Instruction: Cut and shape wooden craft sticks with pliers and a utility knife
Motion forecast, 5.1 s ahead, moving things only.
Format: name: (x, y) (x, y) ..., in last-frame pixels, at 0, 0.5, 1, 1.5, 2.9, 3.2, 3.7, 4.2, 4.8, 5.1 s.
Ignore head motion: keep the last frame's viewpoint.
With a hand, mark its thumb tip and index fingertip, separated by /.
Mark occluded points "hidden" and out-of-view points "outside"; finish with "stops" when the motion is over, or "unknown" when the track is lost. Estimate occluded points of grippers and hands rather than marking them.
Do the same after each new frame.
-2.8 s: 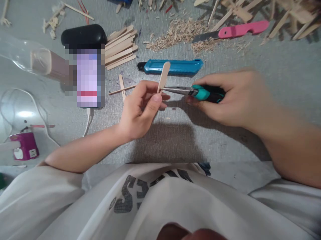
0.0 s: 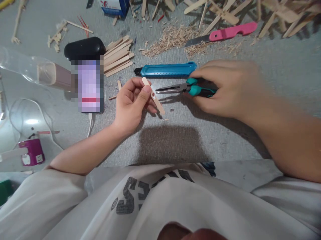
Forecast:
teal-handled needle-nose pliers: (188, 87) (188, 87) (190, 85) (189, 89) (219, 50) (198, 68) (186, 81) (188, 78) stops
notched wooden craft stick: (153, 97) (154, 96) (154, 95) (160, 99) (165, 80) (160, 75) (176, 113) (170, 106) (195, 54) (197, 51)
cross of wooden craft sticks: (119, 91) (119, 91) (119, 91) (119, 91) (119, 91) (119, 91) (119, 91) (119, 91) (124, 93) (130, 95)
left hand: (154, 83)/(147, 90) (155, 80)/(144, 91) (154, 83)/(143, 90) (158, 83)/(144, 90) (161, 89)/(147, 96) (156, 86)/(144, 94) (165, 116)/(162, 112) (162, 106)/(156, 102) (114, 92)/(118, 94) (126, 100)/(124, 98)
right hand: (190, 93)/(186, 86) (191, 93)/(188, 83) (193, 92)/(188, 82) (189, 95)/(185, 85) (200, 69)/(209, 69) (192, 77)/(195, 66) (182, 90)/(183, 68) (184, 97)/(177, 96) (206, 60)/(182, 75) (199, 66)/(185, 72)

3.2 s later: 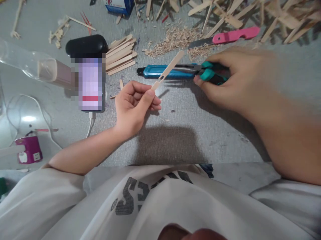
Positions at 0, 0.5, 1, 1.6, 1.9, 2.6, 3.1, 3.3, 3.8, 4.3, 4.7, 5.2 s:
teal-handled needle-nose pliers: (201, 70) (188, 83) (191, 80) stops
notched wooden craft stick: (164, 75) (178, 113) (172, 107) (200, 56) (202, 52) (174, 91) (177, 102) (176, 106) (170, 110) (171, 108) (169, 114) (167, 116)
cross of wooden craft sticks: (121, 90) (121, 90) (121, 90) (126, 92) (132, 93) (158, 97) (165, 107) (170, 110) (172, 112) (171, 114) (169, 115) (169, 116)
left hand: (160, 86)/(146, 93) (167, 116)/(164, 113) (165, 107)/(159, 103) (115, 91)/(119, 93) (127, 99)/(126, 98) (161, 100)/(151, 110) (167, 108)/(160, 114) (173, 114)/(165, 119) (178, 118)/(166, 120) (177, 119)/(165, 121) (174, 121)/(166, 122) (175, 130)/(163, 119)
right hand: (194, 78)/(198, 68) (183, 92)/(185, 69) (186, 98)/(179, 97) (211, 62)/(185, 76) (204, 67)/(188, 73) (181, 99)/(179, 104) (183, 107)/(183, 111) (181, 110)/(178, 115) (175, 112)/(174, 111) (180, 111)/(176, 115) (177, 116)/(173, 121) (178, 116)/(176, 119)

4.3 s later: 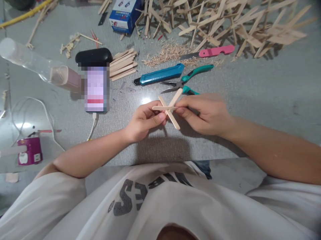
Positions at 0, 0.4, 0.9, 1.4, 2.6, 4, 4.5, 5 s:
notched wooden craft stick: (168, 108) (166, 113) (165, 115) (167, 115) (166, 107) (167, 107) (167, 106) (166, 102)
cross of wooden craft sticks: (169, 111) (167, 114) (166, 115) (168, 114) (166, 107) (167, 108) (167, 107) (166, 103)
left hand: (173, 114)/(163, 119) (171, 117)/(164, 120) (172, 124)/(162, 117) (174, 122)/(170, 116) (175, 108)/(159, 106) (178, 110)/(166, 111) (176, 108)/(163, 108) (169, 102)/(162, 107)
right hand: (176, 110)/(173, 115) (174, 115)/(171, 120) (174, 115)/(173, 119) (176, 116)/(169, 116) (172, 111)/(170, 116) (169, 114)/(165, 116) (168, 111)/(163, 116) (177, 109)/(174, 93)

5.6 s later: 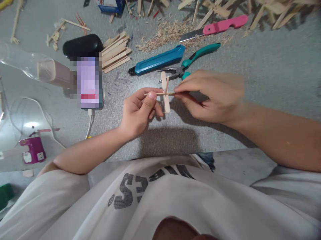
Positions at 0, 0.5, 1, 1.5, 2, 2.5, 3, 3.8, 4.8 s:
notched wooden craft stick: (165, 94) (250, 15) (250, 14) (243, 21) outside outside outside hidden hidden
cross of wooden craft sticks: (166, 93) (250, 15) (250, 14) (243, 21) outside outside outside hidden hidden
left hand: (159, 83)/(161, 95) (159, 89)/(157, 96) (161, 95)/(158, 98) (162, 97)/(160, 100) (164, 98)/(162, 100) (164, 100)/(165, 103) (164, 100)/(166, 103) (167, 102)/(170, 104) (168, 102)/(170, 105)
right hand: (174, 96)/(170, 95) (276, 1)/outside (265, 8)/(257, 3) (251, 18)/(249, 14) outside outside outside (120, 51)/(116, 53) (116, 41)/(117, 48)

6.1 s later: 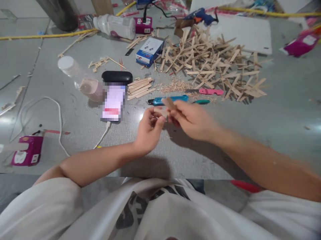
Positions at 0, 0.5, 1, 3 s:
teal-handled needle-nose pliers: (197, 103) (197, 103) (190, 110) (218, 120)
plain wooden craft stick: (170, 107) (163, 140) (179, 159) (170, 122)
pair of wooden craft sticks: (169, 110) (167, 137) (181, 149) (182, 141)
left hand: (166, 118)/(162, 113) (176, 137)/(175, 136) (188, 153)/(182, 152) (171, 122)/(173, 120)
right hand: (166, 109)/(168, 115) (176, 145)/(165, 144) (184, 115)/(184, 103) (170, 142)/(171, 146)

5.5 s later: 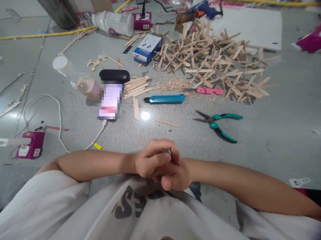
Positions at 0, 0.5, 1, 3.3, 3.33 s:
blue utility knife: (165, 99) (165, 99) (165, 99) (210, 127) (210, 127)
left hand: (173, 161)/(176, 165) (169, 154)/(168, 155) (169, 144)/(168, 135) (163, 147)/(172, 131) (163, 147)/(173, 131)
right hand: (152, 192)/(147, 177) (141, 191)/(144, 171) (172, 138)/(173, 136) (194, 133)/(191, 116) (191, 134)/(190, 116)

